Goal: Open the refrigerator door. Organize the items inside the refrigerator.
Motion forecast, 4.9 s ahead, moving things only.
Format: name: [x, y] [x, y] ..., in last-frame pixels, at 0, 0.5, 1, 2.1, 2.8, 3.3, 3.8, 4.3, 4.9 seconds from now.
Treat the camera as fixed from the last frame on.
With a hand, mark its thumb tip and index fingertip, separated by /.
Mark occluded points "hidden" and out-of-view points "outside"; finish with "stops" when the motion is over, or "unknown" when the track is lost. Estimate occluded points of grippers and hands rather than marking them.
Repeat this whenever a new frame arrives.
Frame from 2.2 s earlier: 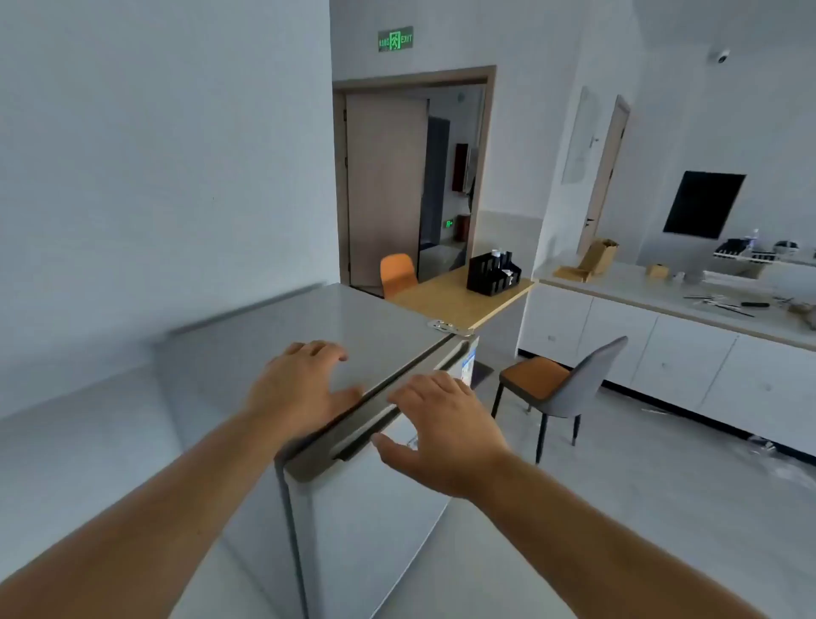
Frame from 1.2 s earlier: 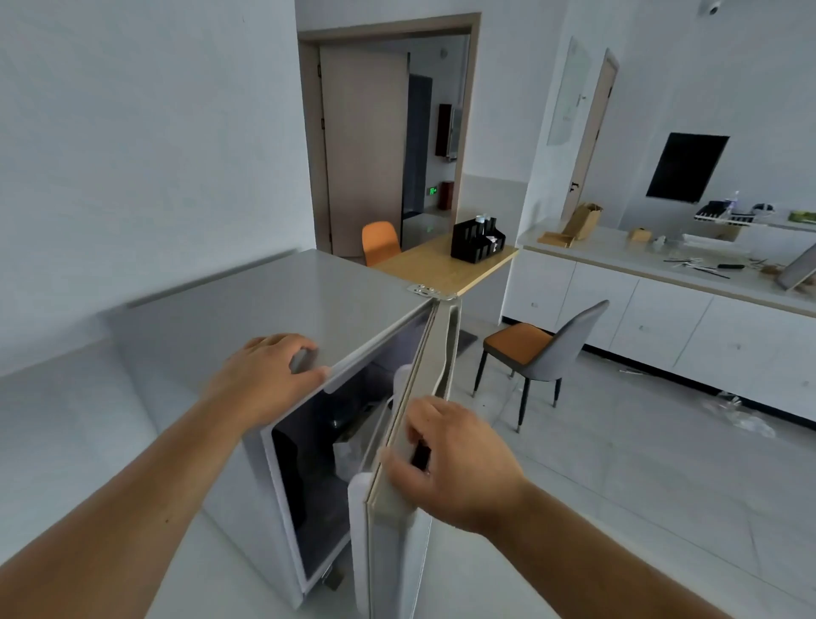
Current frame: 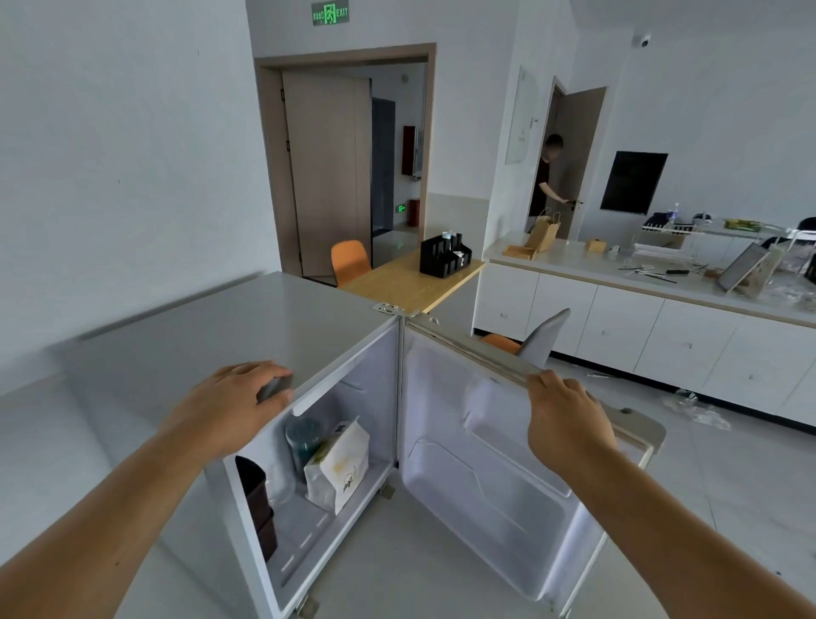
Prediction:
gray refrigerator door: [504, 459] [511, 455] [530, 413] stops
white and yellow bread bag: [338, 466] [338, 466] [338, 466] [344, 454] [347, 426] [339, 416] stops
clear plastic cup: [303, 435] [303, 435] [303, 435] [303, 435] [303, 435] [303, 435] [313, 432] [317, 431] [334, 484]
left hand: [288, 387]/[286, 367] [287, 388]/[285, 369] [356, 472]/[351, 473] [346, 488]/[323, 488] [370, 457]/[349, 455] [359, 443]/[346, 441] [291, 430]/[281, 435] [299, 429]/[303, 429] [320, 484]/[322, 487]
right hand: [550, 417]/[532, 393] [558, 405]/[542, 379] [383, 452]/[383, 460] [355, 451]/[357, 453] [363, 428]/[362, 428] [353, 416]/[353, 415] [331, 414]/[327, 411] [336, 423]/[326, 421] [346, 474]/[345, 472]

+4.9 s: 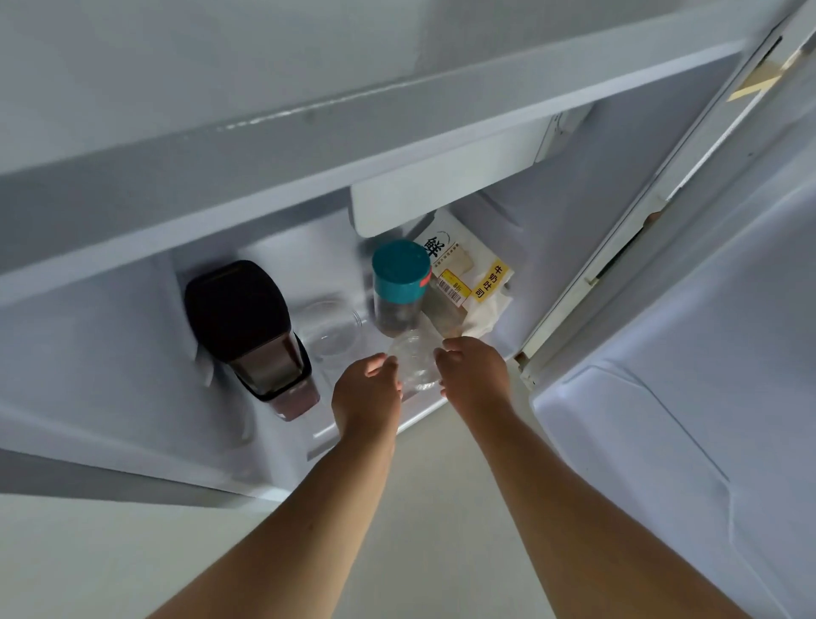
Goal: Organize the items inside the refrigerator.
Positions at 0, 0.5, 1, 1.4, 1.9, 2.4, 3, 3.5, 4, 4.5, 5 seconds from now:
clear plastic cup: [417, 359] [384, 344] [400, 354] [414, 362] [408, 351] [395, 355] [361, 364] stops
clear plastic cup: [330, 329] [330, 329] [344, 331] [422, 325] [412, 336] [400, 341] [369, 353] stops
dark brown lidded container: [246, 325] [246, 325] [246, 325] [246, 325] [246, 325] [238, 323] [296, 289] [324, 330] [317, 327] [341, 323] [356, 310]
left hand: [395, 353]/[398, 354] [341, 354]/[367, 373] [356, 373]/[364, 379] [393, 360]/[396, 370] [398, 367]/[413, 364] [265, 335]/[321, 355] [317, 312]/[362, 323] [343, 351]/[372, 351] [352, 399]/[329, 385] [379, 396]/[341, 360] [363, 396]/[331, 378]
right hand: [440, 349]/[439, 342] [378, 333]/[376, 332] [390, 302]/[383, 328] [419, 321]/[449, 294] [395, 358]/[418, 296] [301, 292]/[321, 323] [317, 266]/[345, 297] [346, 310]/[361, 332] [335, 340]/[333, 321] [344, 375]/[325, 328] [349, 368]/[331, 322]

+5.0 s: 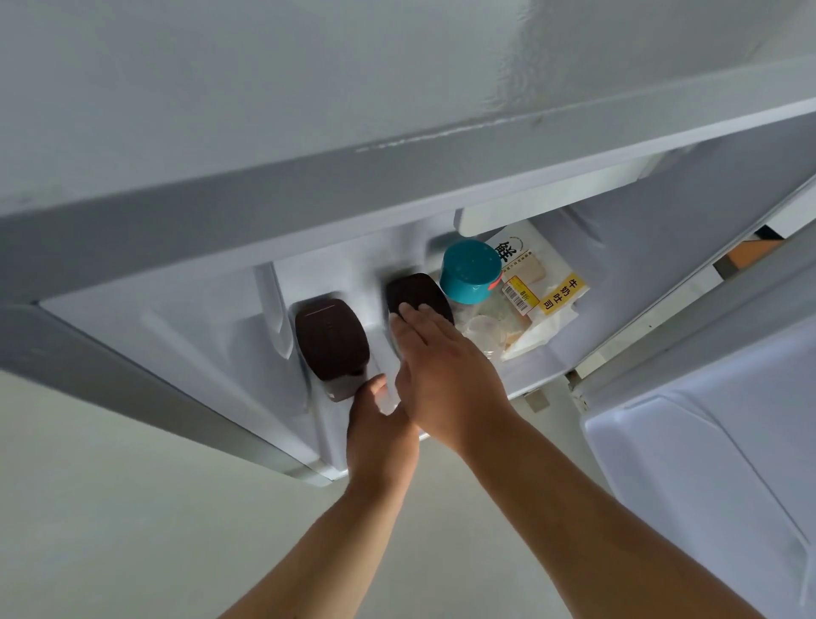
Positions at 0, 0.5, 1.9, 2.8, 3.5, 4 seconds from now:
clear plastic cup: [482, 338] [482, 338] [488, 356] [501, 505] outside [214, 567]
clear plastic cup: [482, 332] [482, 332] [486, 345] [499, 478] outside [229, 546]
dark brown lidded container: [418, 304] [419, 324] stops
dark brown lidded container: [333, 346] [340, 340] [366, 345] stops
left hand: [420, 390]/[387, 367] [394, 403]/[354, 372] [471, 340]/[464, 348] [470, 440]/[451, 437] [323, 608]/[328, 567] [213, 526]/[226, 522]
right hand: [410, 360]/[397, 313] [360, 383]/[343, 340] [501, 330]/[497, 350] [523, 458]/[512, 462] [373, 601]/[392, 582] [257, 533]/[282, 532]

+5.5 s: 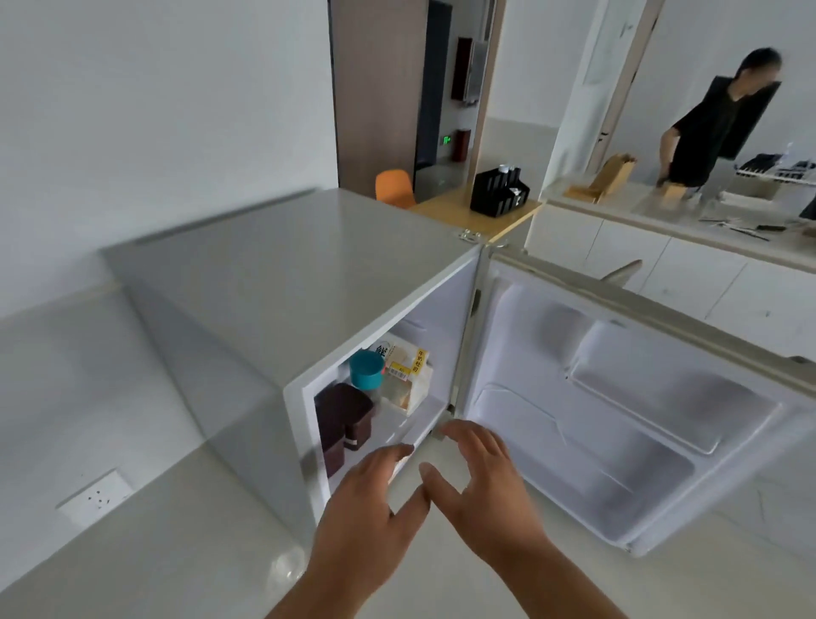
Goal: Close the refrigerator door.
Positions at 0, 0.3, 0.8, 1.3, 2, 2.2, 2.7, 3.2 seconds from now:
gray refrigerator door: [606, 396] [606, 396] [571, 401] [558, 421] [455, 405] [432, 408] [409, 411] [405, 411]
left hand: [432, 484]/[414, 439] [454, 352]/[436, 295] [387, 337]/[368, 279] [385, 325]/[370, 280] [376, 313]/[367, 284] [378, 308]/[368, 283] [381, 311]/[370, 285] [371, 309]/[370, 285]
right hand: [424, 466]/[435, 424] [541, 343]/[554, 302] [683, 362]/[709, 321] [708, 387]/[688, 368] [496, 405]/[481, 374] [445, 398]/[443, 365] [378, 373]/[385, 352] [369, 367]/[377, 350]

